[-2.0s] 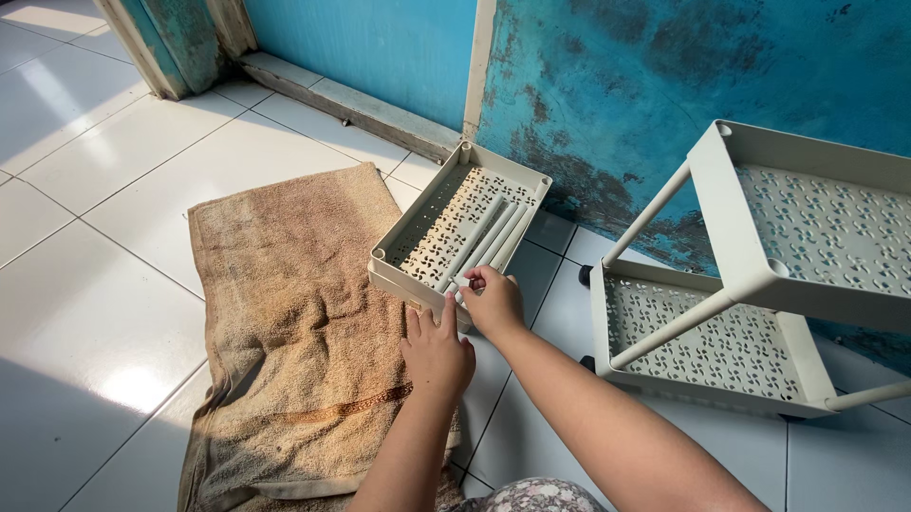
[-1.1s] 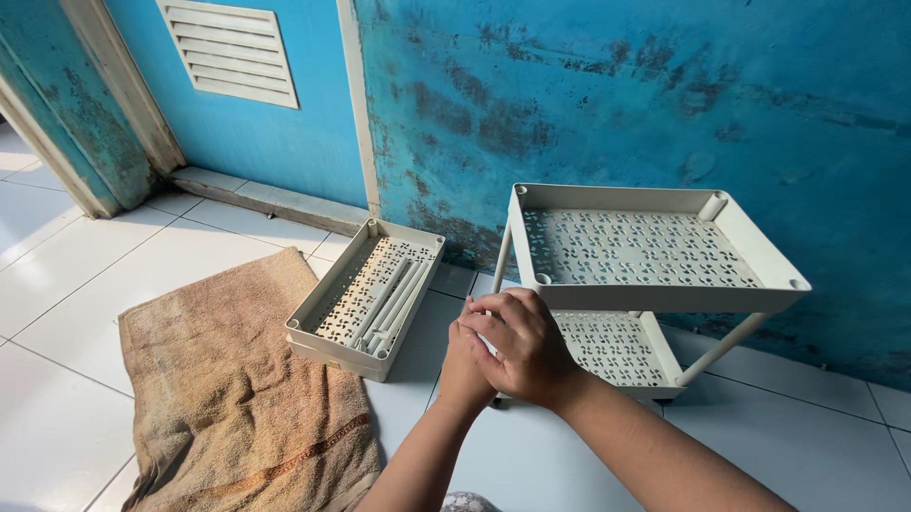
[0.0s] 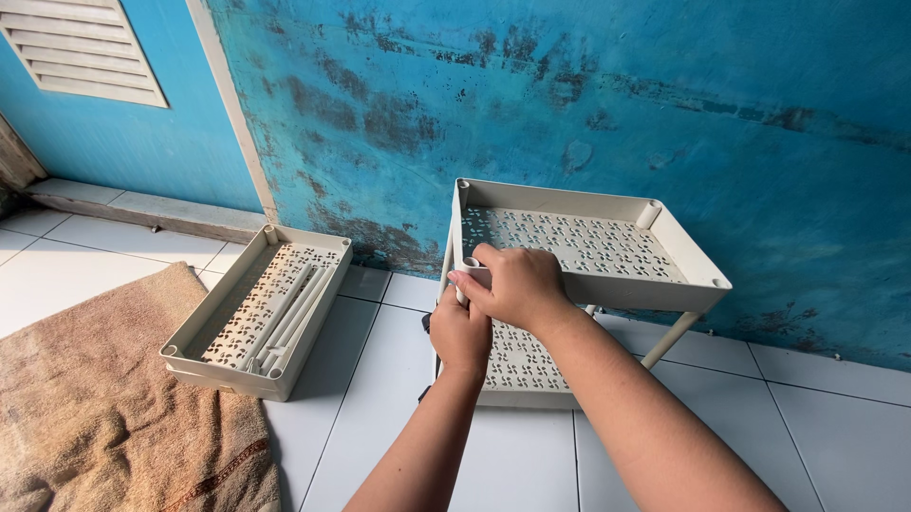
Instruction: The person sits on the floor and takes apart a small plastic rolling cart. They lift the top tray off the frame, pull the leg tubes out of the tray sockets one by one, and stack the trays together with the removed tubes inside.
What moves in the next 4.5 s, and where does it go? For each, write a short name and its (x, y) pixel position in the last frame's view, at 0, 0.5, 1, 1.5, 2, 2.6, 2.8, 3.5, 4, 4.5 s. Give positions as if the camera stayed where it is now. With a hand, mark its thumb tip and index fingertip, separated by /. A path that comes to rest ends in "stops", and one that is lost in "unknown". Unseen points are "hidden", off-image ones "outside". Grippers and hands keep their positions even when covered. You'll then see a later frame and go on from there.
cream perforated plastic tray: (581, 247) (578, 254) (565, 240) (557, 237) (560, 241) (566, 253) (566, 253) (560, 247) stops
wheeled cart base with four leg tubes: (520, 356) (517, 361) (521, 350) (516, 346) (509, 349) (502, 357) (501, 356) (490, 356) stops
left hand: (476, 287)/(476, 295) (461, 288)/(469, 294) (474, 300)/(477, 315) (472, 310)/(464, 329) (463, 304)/(462, 321) (430, 292)/(429, 312) (429, 289)/(431, 305) (707, 304)/(680, 288) (714, 327)/(665, 314) (711, 324)/(661, 308)
right hand: (453, 278)/(479, 272) (424, 287)/(469, 299) (439, 282)/(469, 290) (439, 273)/(469, 278) (434, 276)/(466, 289) (685, 331)/(743, 321) (692, 331)/(700, 312) (641, 346)/(635, 341) (640, 342)/(641, 348) (631, 315)/(631, 346)

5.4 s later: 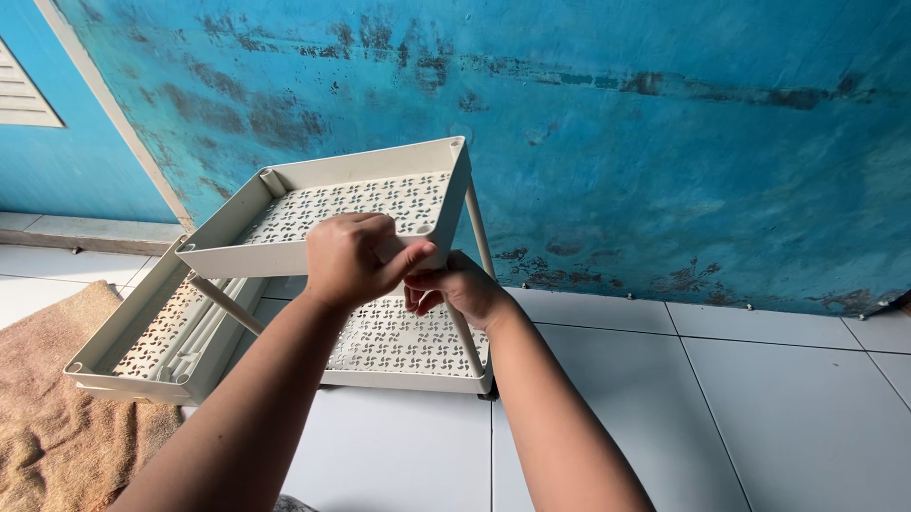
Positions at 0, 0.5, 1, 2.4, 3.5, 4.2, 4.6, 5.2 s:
cream perforated plastic tray: (342, 210) (305, 201) (295, 191) (281, 186) (316, 211) (384, 212) (359, 212) (347, 212)
wheeled cart base with four leg tubes: (406, 338) (374, 350) (384, 350) (364, 353) (357, 387) (457, 386) (416, 388) (374, 367)
left hand: (433, 251)/(381, 256) (336, 228)/(296, 246) (300, 179)/(291, 211) (256, 163)/(244, 197) (299, 240)/(265, 266) (328, 287)/(298, 288) (417, 230)/(387, 261) (412, 270)/(393, 272)
right hand: (413, 276)/(410, 290) (315, 284)/(358, 294) (292, 250)/(306, 283) (236, 253)/(252, 279) (426, 218)/(416, 229) (469, 257)/(475, 290) (416, 285)/(419, 305) (381, 316)/(390, 325)

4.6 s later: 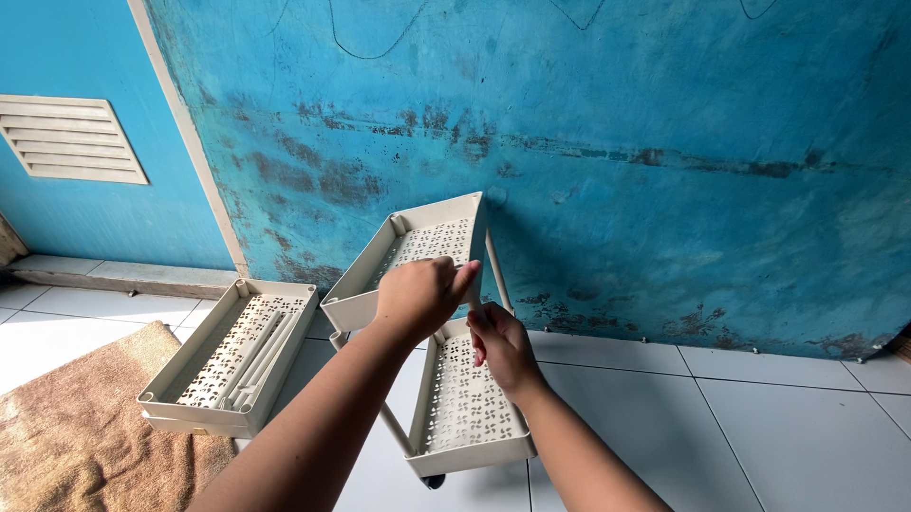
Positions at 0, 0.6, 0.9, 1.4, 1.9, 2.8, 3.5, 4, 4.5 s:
cream perforated plastic tray: (416, 256) (404, 255) (385, 252) (383, 241) (371, 244) (371, 253) (382, 253) (407, 255) (446, 256)
wheeled cart base with four leg tubes: (473, 398) (430, 385) (417, 366) (436, 362) (436, 367) (446, 367) (449, 371) (451, 378) (443, 362)
left hand: (477, 268)/(447, 293) (465, 302)/(447, 304) (434, 289)/(420, 304) (408, 251)/(398, 268) (394, 248)/(387, 263) (390, 263)/(383, 275) (390, 275)/(374, 292) (400, 294)/(370, 308) (412, 314)/(392, 311)
right hand: (470, 313)/(471, 330) (434, 343)/(440, 350) (403, 346)/(417, 360) (386, 297)/(397, 328) (381, 307)/(393, 316) (386, 311)/(396, 329) (371, 324)/(387, 344) (374, 352)/(379, 364) (426, 356)/(427, 353)

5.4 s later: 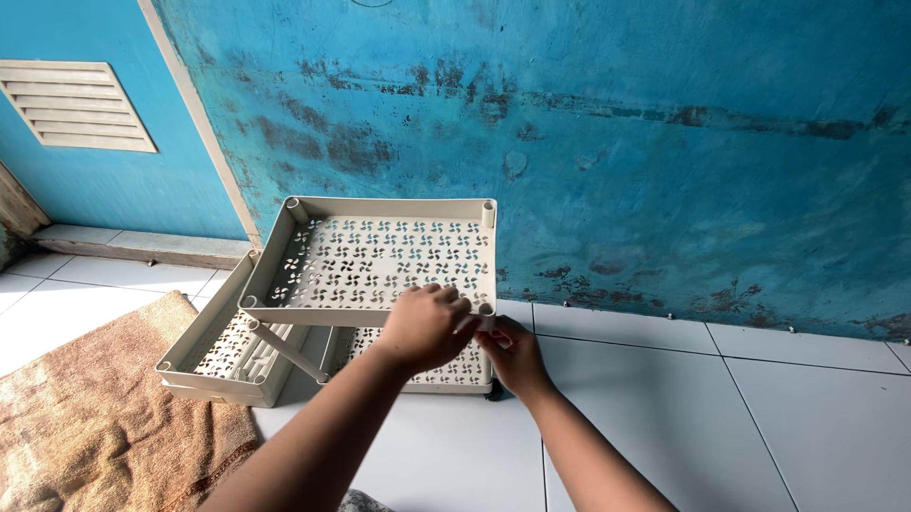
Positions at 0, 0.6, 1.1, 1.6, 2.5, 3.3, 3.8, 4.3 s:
cream perforated plastic tray: (382, 265) (397, 247) (400, 228) (392, 232) (391, 226) (391, 232) (372, 226) (356, 225)
wheeled cart base with four leg tubes: (410, 356) (409, 353) (400, 347) (398, 366) (424, 376) (421, 390) (410, 381) (415, 356)
left hand: (479, 323)/(458, 320) (507, 309)/(466, 312) (499, 264)/(482, 280) (488, 265)/(475, 278) (486, 228)/(470, 246) (479, 242)/(458, 265) (453, 224)/(439, 242) (452, 217)/(438, 238)
right hand: (476, 336)/(475, 330) (466, 330)/(463, 319) (459, 296)/(450, 300) (448, 296)/(455, 306) (473, 278)/(463, 299) (447, 299)/(452, 331) (420, 280)/(420, 287) (430, 279)/(434, 276)

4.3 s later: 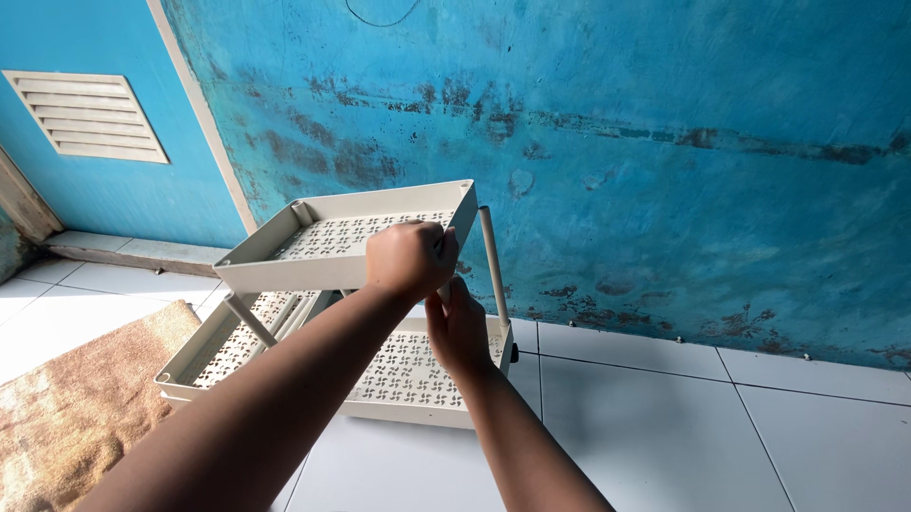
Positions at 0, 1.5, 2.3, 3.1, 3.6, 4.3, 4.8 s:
cream perforated plastic tray: (356, 239) (355, 244) (343, 199) (290, 110) (165, 200) (87, 289) (49, 414)
wheeled cart base with four leg tubes: (413, 370) (422, 384) (426, 359) (441, 336) stops
left hand: (451, 231)/(437, 251) (412, 253)/(395, 278) (378, 151)/(367, 175) (192, 47)/(223, 75) outside/(13, 180) outside outside
right hand: (429, 292)/(433, 289) (366, 331)/(408, 334) (427, 308)/(431, 332) (495, 295)/(530, 291) (429, 301)/(450, 265) (340, 345)/(363, 310) (38, 452)/(124, 331)

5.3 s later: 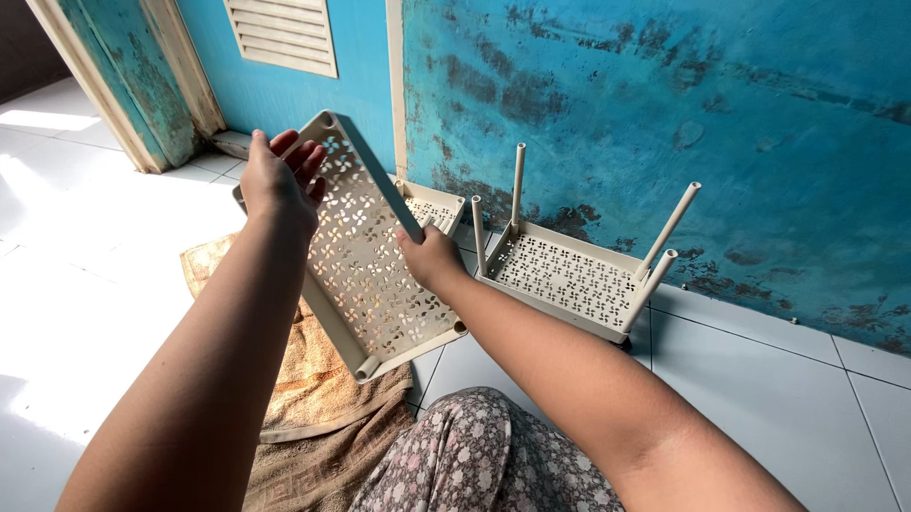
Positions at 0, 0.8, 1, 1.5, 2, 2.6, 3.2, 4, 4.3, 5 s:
cream perforated plastic tray: (359, 249) (377, 252) (379, 235) (398, 224) stops
left hand: (257, 138)/(298, 135) (321, 293)/(288, 282) (318, 286)/(302, 274) (337, 251)/(325, 240) (340, 268)/(327, 262) (344, 245)/(334, 244) (339, 235)/(345, 240) (330, 238)/(344, 246) (333, 241)/(345, 242) (333, 239)/(342, 236)
right hand: (399, 236)/(412, 245) (412, 252)/(398, 261) (415, 238)/(415, 247) (431, 238)/(433, 241) (425, 235)/(432, 235) (425, 236)/(430, 244) (422, 244)/(422, 243) (428, 250)/(424, 253) (436, 250)/(435, 249) (430, 241)/(432, 239)

